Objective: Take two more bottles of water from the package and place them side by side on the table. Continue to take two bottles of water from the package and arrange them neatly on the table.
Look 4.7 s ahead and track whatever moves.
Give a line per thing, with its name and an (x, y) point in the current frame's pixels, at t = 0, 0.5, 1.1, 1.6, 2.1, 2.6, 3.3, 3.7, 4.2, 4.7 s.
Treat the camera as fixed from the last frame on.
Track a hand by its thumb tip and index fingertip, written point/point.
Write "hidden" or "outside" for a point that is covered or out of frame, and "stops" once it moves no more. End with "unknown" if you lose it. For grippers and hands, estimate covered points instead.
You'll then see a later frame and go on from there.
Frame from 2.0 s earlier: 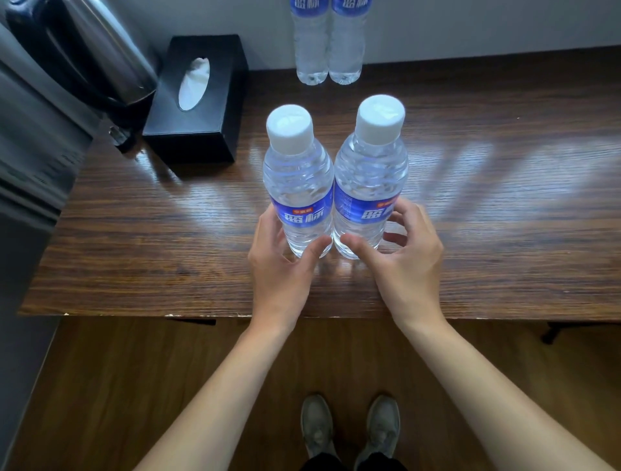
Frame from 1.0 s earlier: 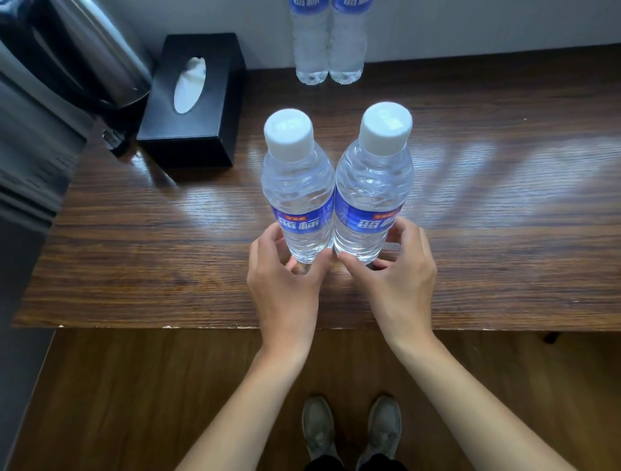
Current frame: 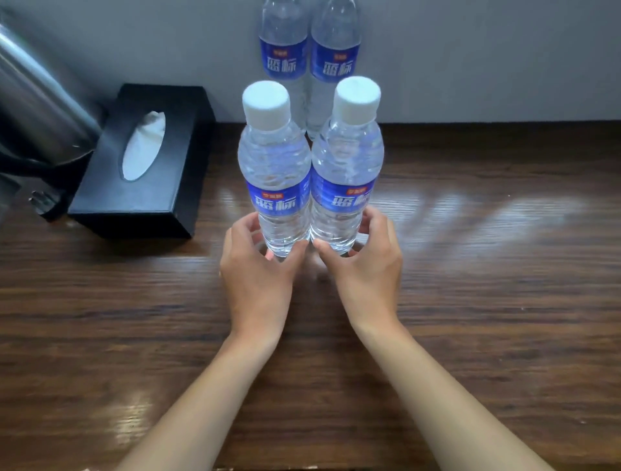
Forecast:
clear water bottle with blue label: (278, 177) (283, 114) (280, 86) (281, 80) (282, 88) (282, 88) (282, 88) (282, 88) hidden hidden
clear water bottle with blue label: (345, 173) (342, 115) (335, 88) (334, 84) (334, 91) (334, 91) (334, 91) (334, 91) hidden hidden
left hand: (306, 238)/(264, 215) (308, 183)/(274, 162) (304, 156)/(275, 131) (307, 150)/(276, 129) (285, 197)/(270, 168) (307, 300)/(304, 258) unknown
right hand: (316, 240)/(353, 209) (314, 186)/(344, 160) (310, 157)/(337, 134) (309, 152)/(331, 140) (320, 175)/(343, 164) (361, 323)/(386, 295) unknown

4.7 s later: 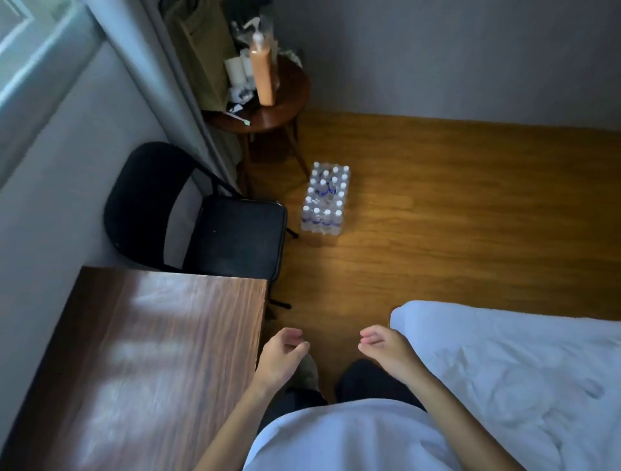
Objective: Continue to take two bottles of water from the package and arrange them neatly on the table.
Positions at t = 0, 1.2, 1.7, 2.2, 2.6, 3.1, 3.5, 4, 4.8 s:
clear water bottle with blue label: hidden hidden (324, 181) (324, 181) (324, 181) (323, 184) (324, 184) (325, 171) (338, 132)
clear water bottle with blue label: hidden hidden (336, 177) (336, 177) (336, 177) (335, 178) (334, 180) (334, 167) (356, 123)
left hand: (306, 341)/(303, 331) (337, 177)/(334, 176) (333, 146)/(334, 142) (335, 158)/(332, 159) (330, 178)/(327, 178) (329, 185)/(325, 180) (326, 186)/(326, 183) (328, 172)/(326, 169) (345, 130)/(339, 128)
right hand: (361, 346)/(359, 336) (380, 174)/(378, 172) (371, 141)/(371, 143) (353, 157)/(353, 155) (342, 178)/(343, 179) (336, 180)/(335, 175) (335, 181)/(332, 174) (333, 169)/(333, 166) (353, 127)/(354, 123)

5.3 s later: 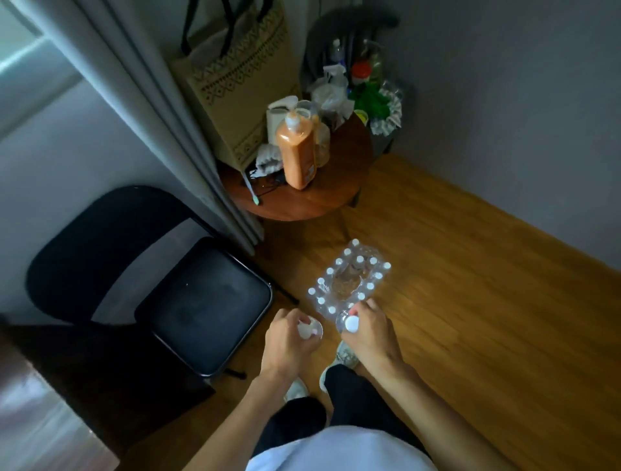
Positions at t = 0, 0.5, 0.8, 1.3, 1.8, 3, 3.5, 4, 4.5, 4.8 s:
clear water bottle with blue label: (310, 329) (231, 397) (192, 452) outside outside outside outside outside outside outside
clear water bottle with blue label: (348, 323) (287, 384) (231, 400) outside outside outside outside outside outside outside
left hand: (319, 332)/(311, 318) (240, 397)/(230, 389) (202, 446)/(184, 448) outside outside outside outside outside outside outside
right hand: (343, 331)/(349, 314) (288, 390)/(287, 374) (227, 411)/(224, 385) outside outside outside outside outside outside outside

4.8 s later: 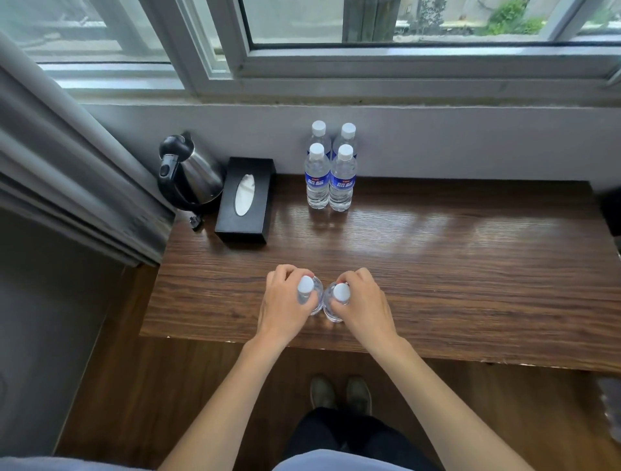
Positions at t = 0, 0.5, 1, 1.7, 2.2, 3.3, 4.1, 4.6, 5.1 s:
clear water bottle with blue label: (336, 301) (340, 301) (341, 300) (342, 295) stops
left hand: (314, 292)/(312, 275) (320, 315)/(294, 275) (316, 314)/(305, 287) (313, 312)/(305, 291) (322, 315)/(304, 301) (322, 313)/(304, 294) (320, 318)/(299, 292) (319, 321)/(295, 297) (317, 321)/(302, 297)
right hand: (330, 296)/(338, 284) (337, 330)/(355, 296) (332, 321)/(343, 294) (329, 318)/(344, 295) (322, 317)/(347, 300) (319, 317)/(340, 294) (319, 322)/(341, 294) (319, 320)/(344, 301) (320, 321)/(343, 301)

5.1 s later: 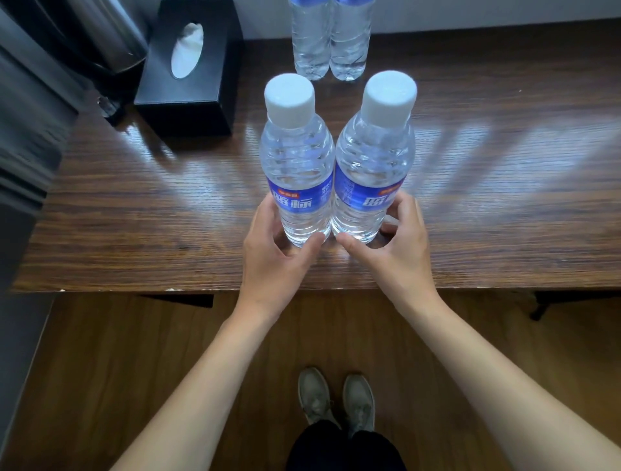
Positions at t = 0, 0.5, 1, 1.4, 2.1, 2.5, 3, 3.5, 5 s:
clear water bottle with blue label: (299, 168) (299, 167) (299, 167) (299, 166) (307, 119) (308, 90) (310, 43) (309, 29) (298, 53)
clear water bottle with blue label: (373, 165) (373, 164) (374, 164) (373, 164) (375, 114) (371, 80) (367, 30) (363, 15) (348, 34)
left hand: (327, 232)/(296, 193) (332, 232)/(289, 197) (328, 233)/(291, 206) (327, 233)/(286, 204) (332, 188)/(293, 158) (330, 153)/(294, 123) (329, 106)/(299, 71) (327, 90)/(298, 54) (394, 162)/(389, 137)
right hand: (334, 232)/(373, 197) (333, 230)/(379, 197) (334, 233)/(380, 199) (336, 233)/(379, 203) (337, 189)/(375, 165) (336, 156)/(368, 140) (335, 110)/(361, 98) (331, 91)/(355, 75) (449, 166)/(458, 155)

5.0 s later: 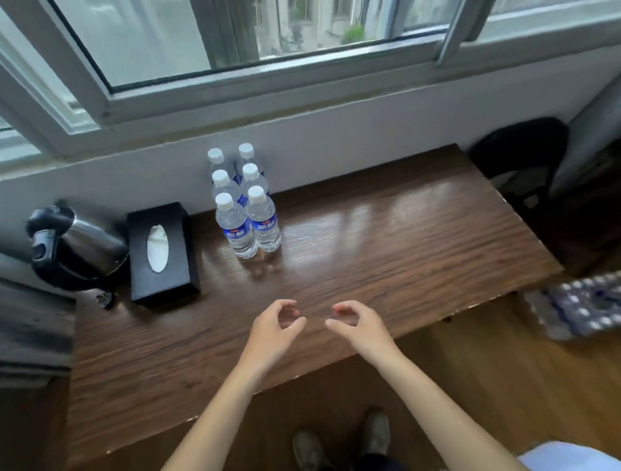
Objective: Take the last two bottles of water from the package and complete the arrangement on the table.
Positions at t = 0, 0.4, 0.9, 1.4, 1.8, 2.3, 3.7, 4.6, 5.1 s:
clear water bottle with blue label: hidden hidden hidden hidden (620, 293) (620, 293) (620, 293) outside outside
left hand: (304, 321)/(299, 306) (395, 360)/(389, 346) (533, 371)/(523, 357) outside/(619, 338) outside outside outside (620, 295)/outside outside
right hand: (326, 322)/(331, 309) (450, 377)/(448, 366) outside outside outside outside outside outside outside

